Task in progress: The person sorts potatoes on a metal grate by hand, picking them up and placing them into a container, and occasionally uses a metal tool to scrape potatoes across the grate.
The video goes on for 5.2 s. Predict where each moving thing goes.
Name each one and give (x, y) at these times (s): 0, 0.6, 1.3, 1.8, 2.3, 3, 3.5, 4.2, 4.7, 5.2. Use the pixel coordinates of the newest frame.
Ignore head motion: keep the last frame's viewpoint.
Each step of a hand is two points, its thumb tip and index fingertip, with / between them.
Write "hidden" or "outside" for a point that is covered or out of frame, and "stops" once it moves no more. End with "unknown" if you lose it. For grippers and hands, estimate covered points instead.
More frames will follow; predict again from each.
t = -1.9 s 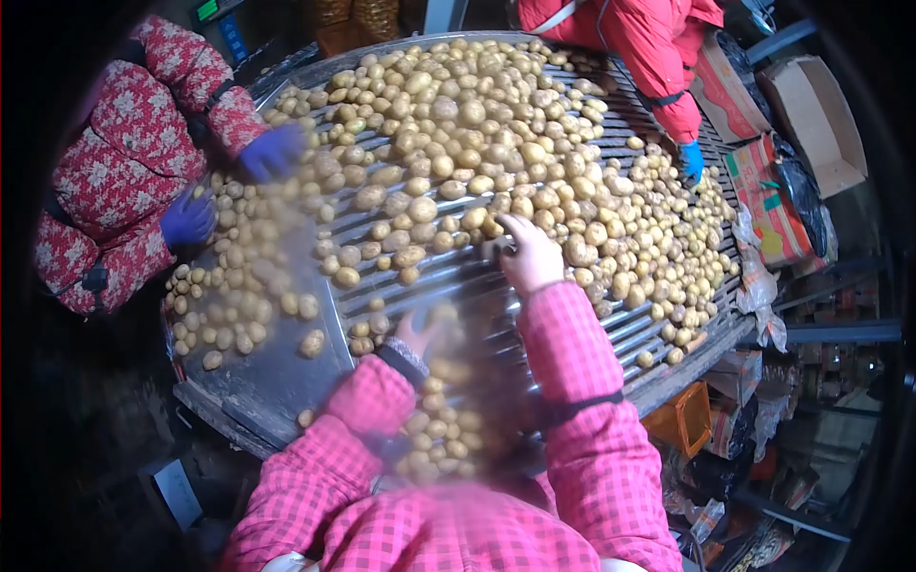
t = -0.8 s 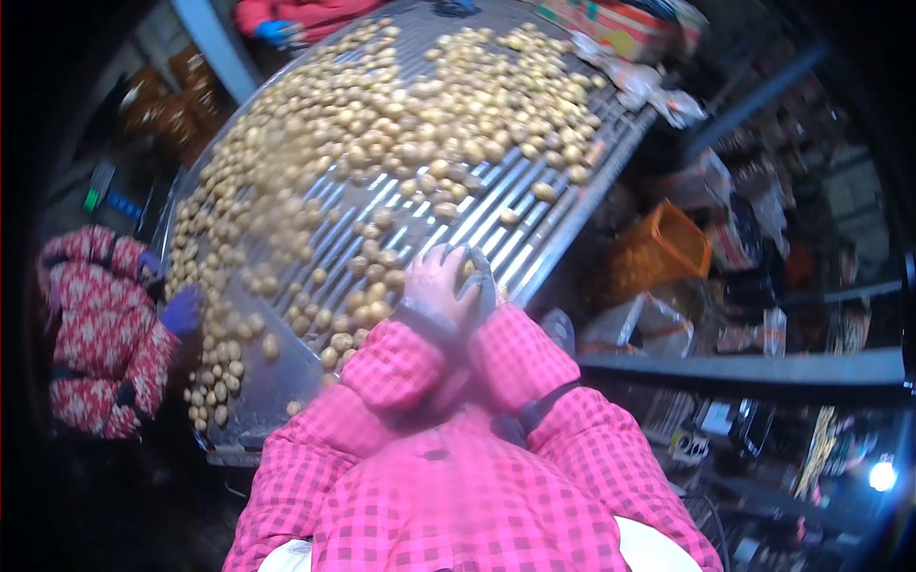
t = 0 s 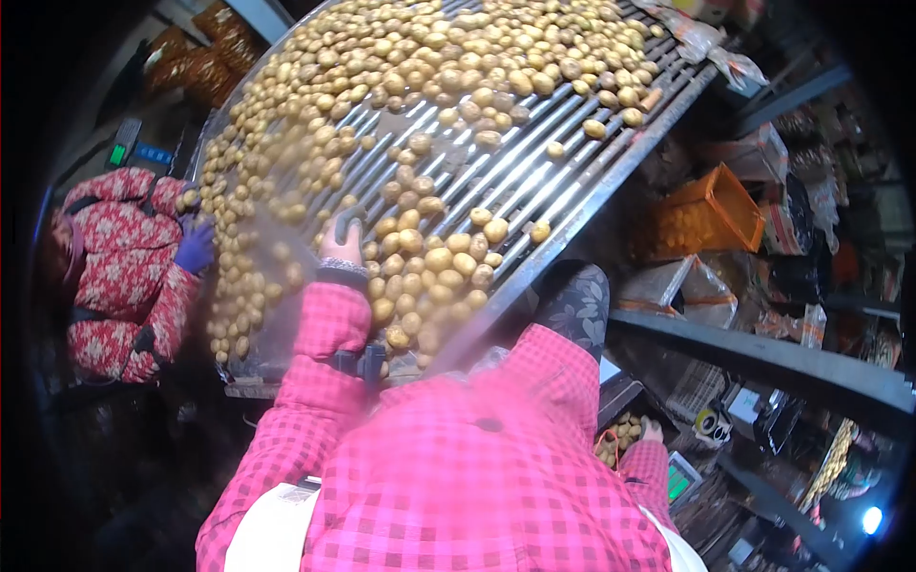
left hand: (352, 221)/(353, 210) (414, 260)/(394, 223) (408, 256)/(379, 225) (402, 251)/(379, 220) (402, 241)/(418, 222) (367, 224)/(397, 216) (414, 240)/(415, 218) (412, 239)/(412, 200) (395, 233)/(413, 204) (410, 229)/(410, 198)
right hand: (648, 419)/(643, 420) (459, 272)/(447, 241) (427, 112)/(439, 92) (454, 192)/(459, 164) (432, 221)/(432, 201) (483, 118)/(485, 99) (484, 190)/(498, 169) (414, 209)/(424, 180) (532, 105)/(542, 89) (460, 75)/(458, 57)

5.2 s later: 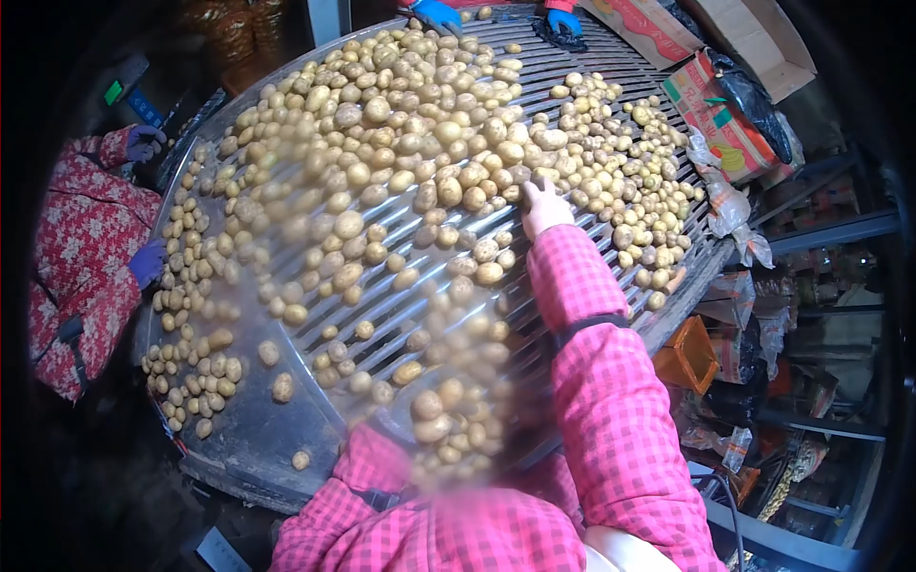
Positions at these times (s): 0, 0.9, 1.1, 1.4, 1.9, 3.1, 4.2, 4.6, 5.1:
handful of potatoes: hidden (534, 455) (598, 484) (618, 554) (572, 542) hidden hidden hidden hidden
handful of potatoes: hidden hidden hidden hidden hidden (535, 362) (558, 440) (598, 527) hidden
left hand: (462, 419)/(461, 375) (543, 432)/(544, 408) (601, 488)/(616, 459) (602, 513)/(621, 494) (464, 406)/(470, 385) (377, 434)/(374, 403) (541, 442)/(546, 408) (489, 405)/(503, 377) (376, 394)/(376, 365)
right hand: (524, 209)/(528, 184) (558, 430)/(533, 409) (616, 487)/(604, 455) (617, 558)/(622, 553) (589, 558)/(584, 552) (535, 352)/(524, 347) (594, 427)/(563, 413) (618, 516)/(601, 512) (597, 466)/(600, 453)

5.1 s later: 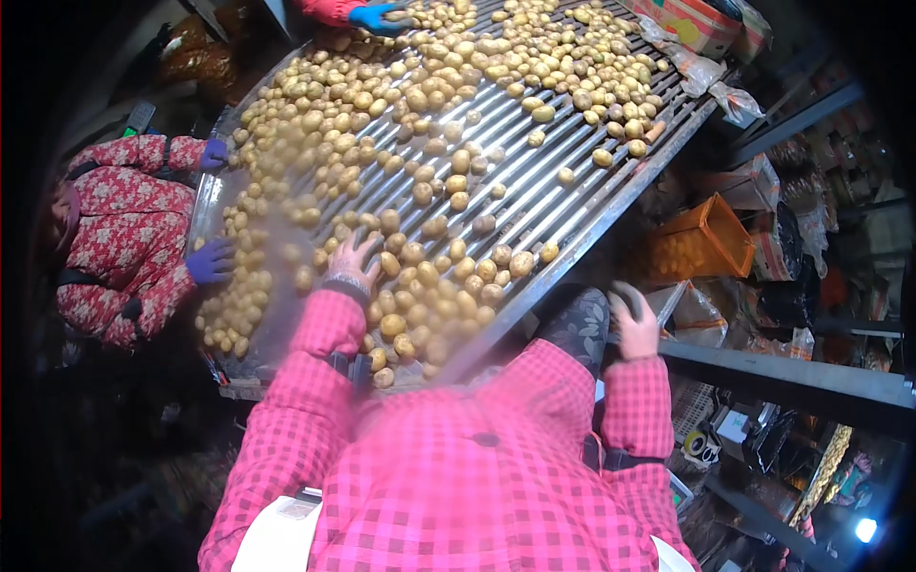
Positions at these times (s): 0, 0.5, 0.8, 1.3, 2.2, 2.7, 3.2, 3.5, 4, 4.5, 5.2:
yellow potato: hidden hidden (405, 225) (366, 299) (300, 491) hidden hidden hidden hidden hidden hidden
handful of potatoes: hidden hidden hidden hidden hidden hidden hidden hidden (488, 293) (490, 285) (510, 261)
left hand: (378, 264)/(375, 237) (438, 241)/(439, 213) (408, 233)/(405, 209) (378, 294)/(376, 281) (282, 497)/(284, 485) (281, 372)/(258, 365) (418, 338)/(420, 297) (325, 289)/(316, 266) (420, 238)/(413, 208) (343, 313)/(331, 291) (291, 494)/(293, 491)
right hand: (611, 309)/(613, 296) (511, 269)/(517, 248) (516, 268)/(518, 248) (477, 240)/(473, 221) (524, 220)/(522, 212) (516, 228)/(517, 212) (459, 299)/(448, 258) (402, 316)/(376, 277) (474, 278)/(465, 242) (486, 277)/(476, 256) (508, 264)/(493, 242)

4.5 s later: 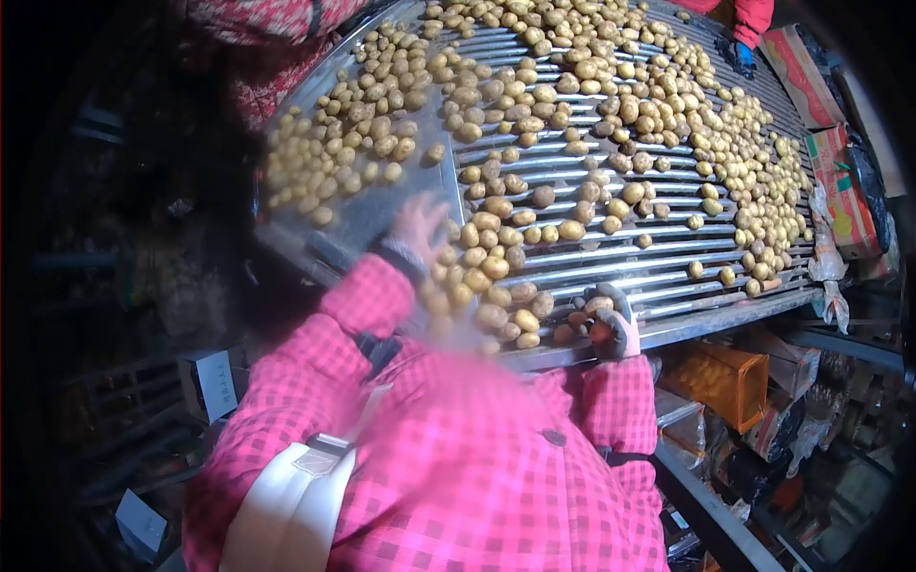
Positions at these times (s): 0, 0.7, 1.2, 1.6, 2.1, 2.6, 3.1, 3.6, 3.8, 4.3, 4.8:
handful of potatoes: (598, 317) (615, 304) (610, 299) (614, 299) (618, 297) (612, 311) (601, 315) (582, 323) (601, 336) (573, 529) hidden
left hand: (450, 244)/(453, 215) (261, 364)/(263, 361) (399, 264)/(386, 230) (505, 262)/(528, 224) (394, 210)/(392, 191) (520, 268)/(514, 224) (425, 241)/(429, 228) (502, 269)/(506, 246) (568, 322)/(589, 289) (513, 250)/(522, 229) (360, 281)/(359, 245)
right hand: (603, 310)/(602, 284) (611, 304)/(613, 278) (605, 302)/(608, 278) (607, 302)/(612, 277) (608, 301)/(622, 273) (621, 292)/(607, 275) (631, 298)/(599, 285) (604, 297)/(571, 284) (632, 328)/(607, 300) (591, 519)/(585, 512) (641, 339)/(653, 320)

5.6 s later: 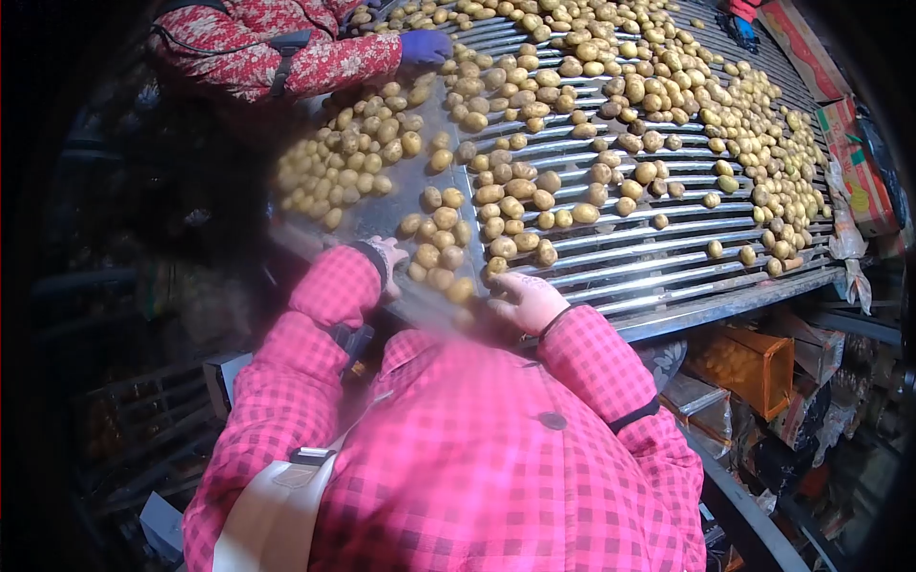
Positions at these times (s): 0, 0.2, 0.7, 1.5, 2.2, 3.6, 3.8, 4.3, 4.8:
flat metal scraper blade: (434, 306) (429, 297) (594, 254) (552, 295) (696, 216) (499, 313) (497, 317) (502, 324) (499, 325)
left hand: (392, 297)/(401, 259) (397, 299)/(401, 259) (528, 243)/(532, 209) (445, 274)/(446, 238) (481, 282)/(487, 240) (422, 229)/(425, 211) (337, 189)/(333, 173) (405, 152)/(392, 135) (400, 129)/(404, 113)
right hand: (492, 305)/(491, 283) (485, 311)/(484, 283) (652, 292)/(650, 266) (611, 281)/(589, 260) (672, 250)/(691, 252) (540, 311)/(535, 299) (530, 308)/(535, 300) (531, 300)/(531, 296) (526, 299)/(523, 293)

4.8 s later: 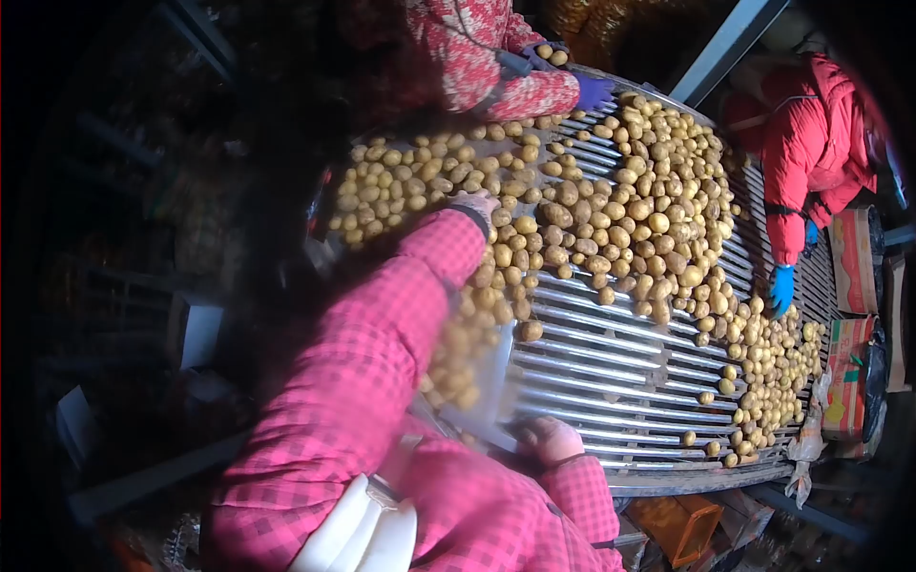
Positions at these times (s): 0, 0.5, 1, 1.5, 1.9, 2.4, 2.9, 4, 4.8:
handful of large potatoes: hidden (526, 295) (549, 427) (554, 414) (564, 423) (605, 409) (587, 415) (638, 462) outside
left hand: (482, 218)/(492, 202) (516, 306)/(526, 271) (413, 204)/(422, 178) (507, 299)/(523, 270) (563, 242)/(573, 214) (607, 334)/(606, 324) (611, 246)/(614, 227) (469, 237)/(465, 220) (613, 353)/(618, 375)
right hand: (524, 432)/(522, 423) (562, 382)/(555, 367) (562, 405)/(558, 399) (566, 387)/(560, 353) (571, 413)/(564, 382) (650, 412)/(615, 378) (623, 410)/(587, 395) (659, 477)/(651, 441) outside

